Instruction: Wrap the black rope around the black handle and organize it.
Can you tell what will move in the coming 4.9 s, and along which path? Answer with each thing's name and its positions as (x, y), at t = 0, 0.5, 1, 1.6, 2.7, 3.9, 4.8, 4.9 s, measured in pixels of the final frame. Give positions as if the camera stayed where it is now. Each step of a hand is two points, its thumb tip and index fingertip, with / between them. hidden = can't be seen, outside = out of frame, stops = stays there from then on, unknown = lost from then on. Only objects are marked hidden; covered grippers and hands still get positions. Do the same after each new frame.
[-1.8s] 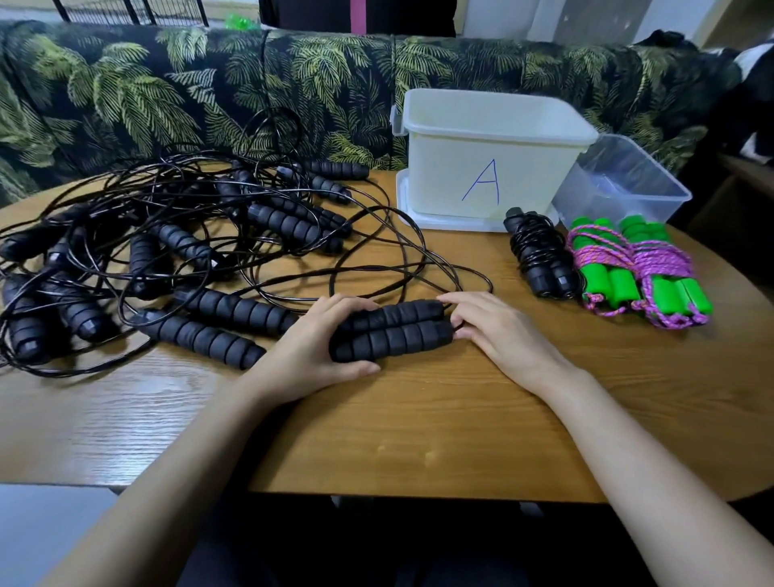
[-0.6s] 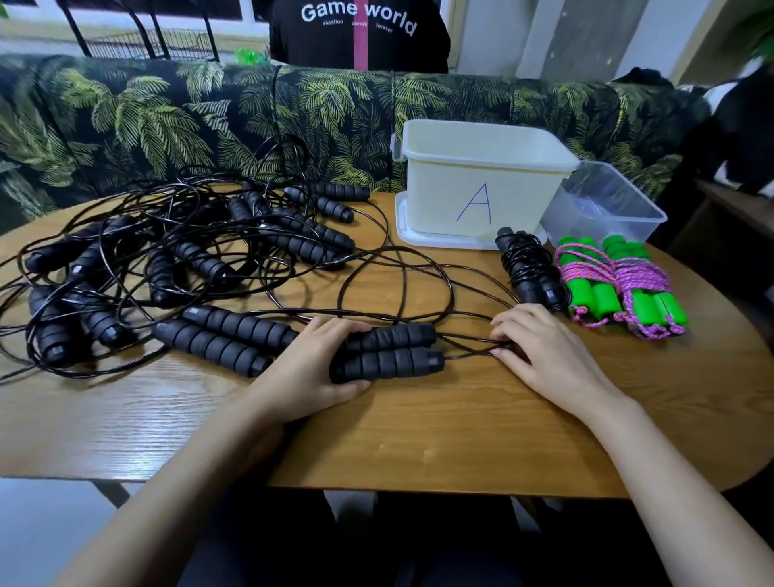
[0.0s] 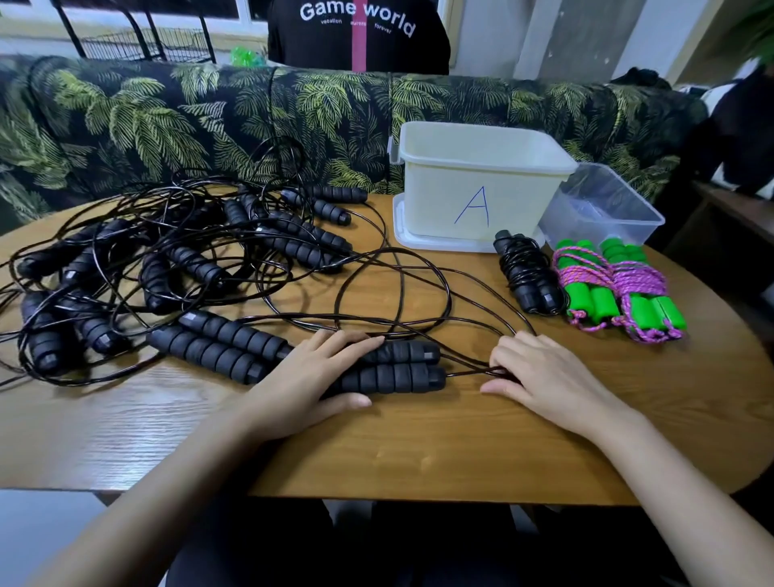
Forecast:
black jump rope with foam handles: (381, 367) (386, 360) (384, 362) (384, 362) (421, 383) (396, 328) (378, 355) (370, 346)
left hand: (374, 392)/(382, 332) (380, 381)/(379, 350) (380, 377)/(379, 342) (382, 388)/(382, 345) (408, 415)/(419, 316) (416, 360)/(385, 313) (402, 402)/(358, 283) (396, 395)/(344, 286)
right hand: (482, 380)/(500, 377) (514, 363)/(545, 390) (361, 442)/(382, 467) (382, 447)/(408, 452) (433, 271)/(448, 297) (392, 372)/(387, 391) (389, 267)/(406, 285) (367, 284)/(381, 306)

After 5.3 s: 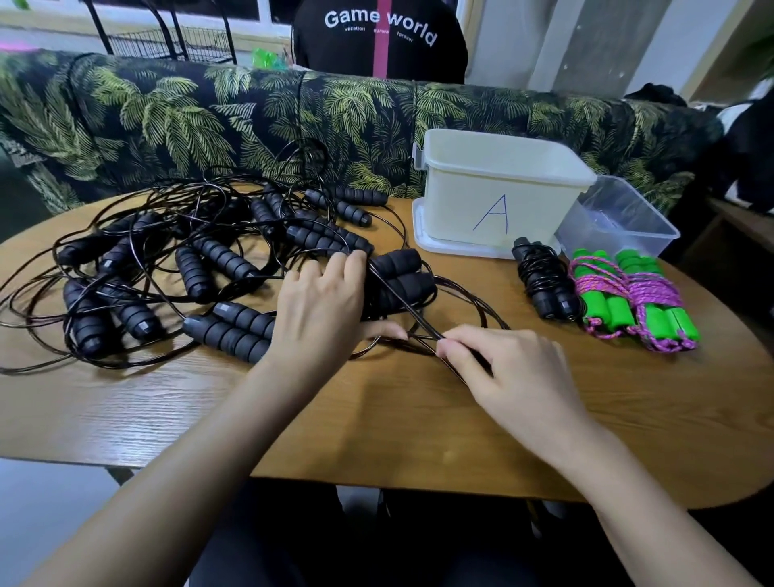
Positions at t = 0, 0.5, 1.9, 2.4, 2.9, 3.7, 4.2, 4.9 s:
black jump rope with foam handles: (379, 288) (391, 293) (379, 296) (366, 258) (390, 277) (435, 249) (435, 245) (437, 254)
left hand: (413, 328)/(348, 279) (436, 332)/(382, 267) (399, 332)/(348, 288) (410, 289)/(353, 232) (400, 284)/(382, 298) (432, 289)/(428, 273) (424, 252)/(427, 247) (422, 263)/(423, 238)
right hand: (443, 342)/(437, 351) (414, 374)/(411, 371) (387, 256)/(410, 275) (406, 316)/(399, 331) (396, 303)/(437, 289) (442, 266)/(452, 237) (444, 260)/(469, 201) (420, 282)/(455, 216)

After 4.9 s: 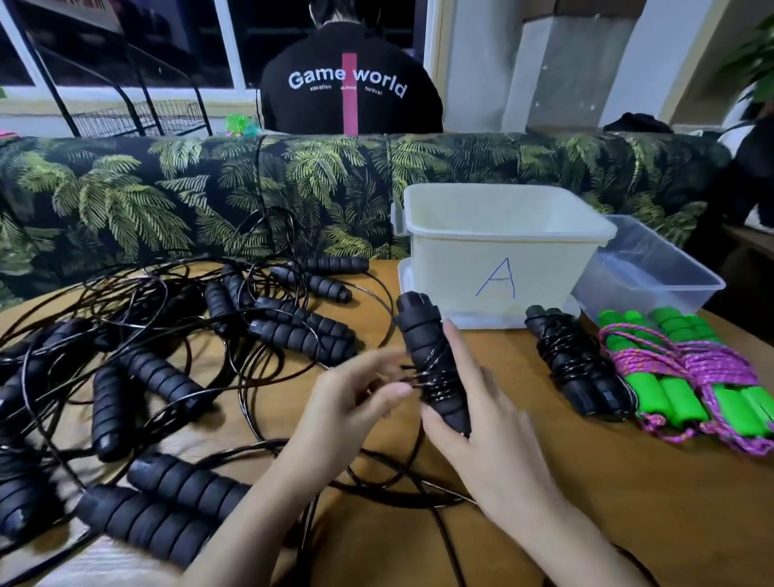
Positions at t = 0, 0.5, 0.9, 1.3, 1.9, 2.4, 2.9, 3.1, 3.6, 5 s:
black jump rope with foam handles: (435, 367) (403, 383) (406, 371) (413, 362) (438, 375) (418, 379) (412, 386) (417, 381) (406, 388) (432, 381)
left hand: (417, 382)/(414, 342) (392, 372)/(389, 339) (380, 353)/(379, 317) (399, 353)/(383, 323) (419, 389)/(411, 335) (409, 371)/(385, 311) (415, 383)/(382, 318) (405, 371)/(383, 321) (405, 369)/(365, 326) (400, 375)/(398, 327)
right hand: (416, 406)/(455, 316) (394, 417)/(427, 334) (412, 391)/(436, 313) (436, 371)/(430, 314) (400, 427)/(455, 327) (408, 421)/(428, 332) (394, 422)/(424, 329) (412, 413)/(436, 323) (423, 398)/(415, 337) (414, 426)/(436, 326)

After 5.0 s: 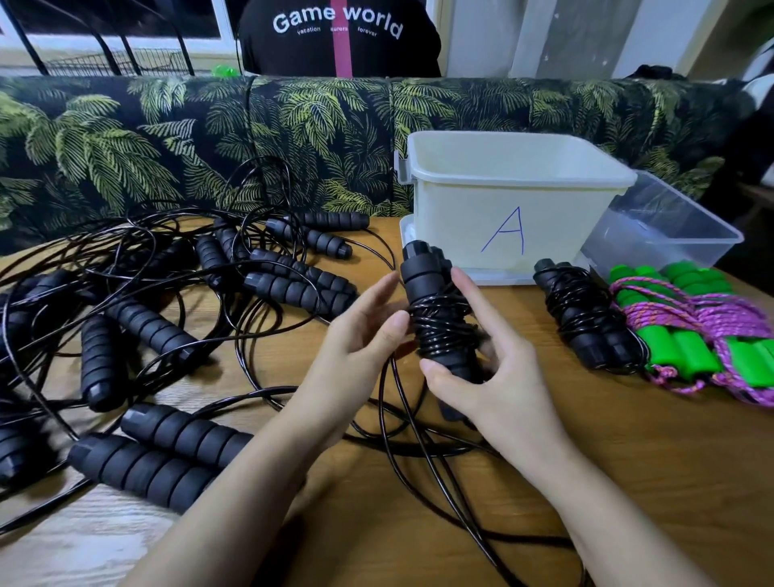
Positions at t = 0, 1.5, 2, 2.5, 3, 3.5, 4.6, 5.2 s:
black jump rope with foam handles: (441, 327) (432, 348) (426, 343) (433, 343) (452, 342) (434, 340) (433, 344) (452, 340)
left hand: (407, 321)/(404, 273) (410, 324)/(398, 288) (398, 319)/(390, 283) (411, 335)/(397, 278) (415, 335)/(410, 278) (399, 317)/(402, 275) (389, 317)/(384, 286) (429, 342)/(418, 295)
right hand: (422, 372)/(446, 268) (413, 379)/(446, 277) (418, 358)/(455, 274) (419, 366)/(441, 284) (410, 370)/(460, 276) (410, 373)/(438, 281) (409, 374)/(453, 275) (421, 373)/(458, 289)

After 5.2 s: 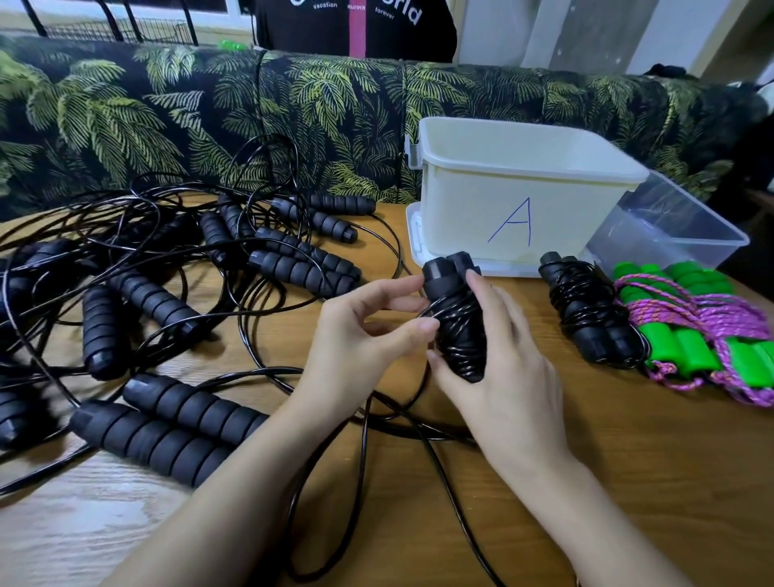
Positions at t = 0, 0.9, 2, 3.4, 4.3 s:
black jump rope with foam handles: (460, 324) (439, 329) (445, 321) (454, 325) (433, 330)
left hand: (437, 325)/(428, 278) (418, 308)/(404, 252) (432, 320)/(419, 263) (397, 300)/(394, 269) (422, 304)/(407, 267)
right hand: (426, 357)/(468, 274) (402, 365)/(445, 264) (409, 372)/(447, 272) (418, 364)/(449, 265) (404, 368)/(445, 259)

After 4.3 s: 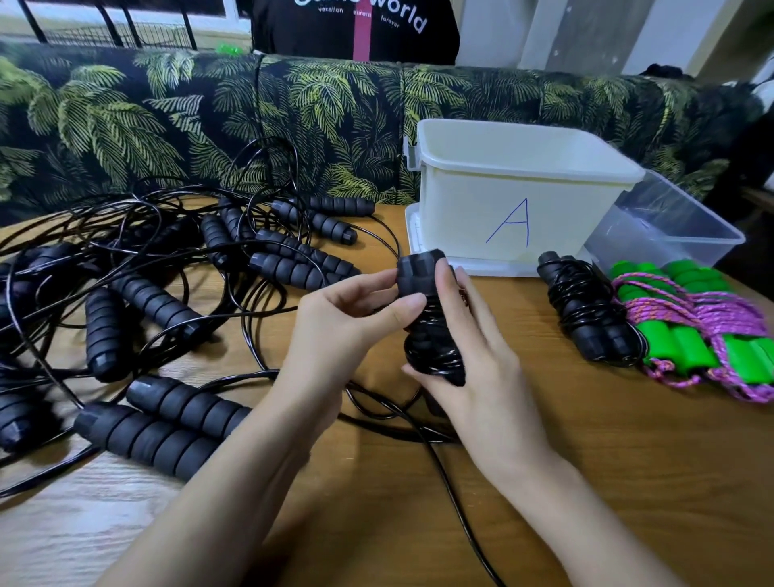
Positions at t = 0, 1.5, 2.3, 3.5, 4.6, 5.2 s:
black jump rope with foam handles: (433, 329) (445, 337) (422, 334) (417, 346) (531, 304) (531, 304)
left hand: (421, 303)/(406, 268) (416, 301)/(401, 279) (386, 275)/(360, 315) (386, 293)/(406, 291) (368, 301)/(362, 275) (160, 462)/(115, 424)
right hand: (404, 368)/(444, 260) (407, 365)/(435, 272) (427, 381)/(412, 307) (401, 396)/(420, 287) (450, 334)/(460, 290) (205, 491)/(233, 378)

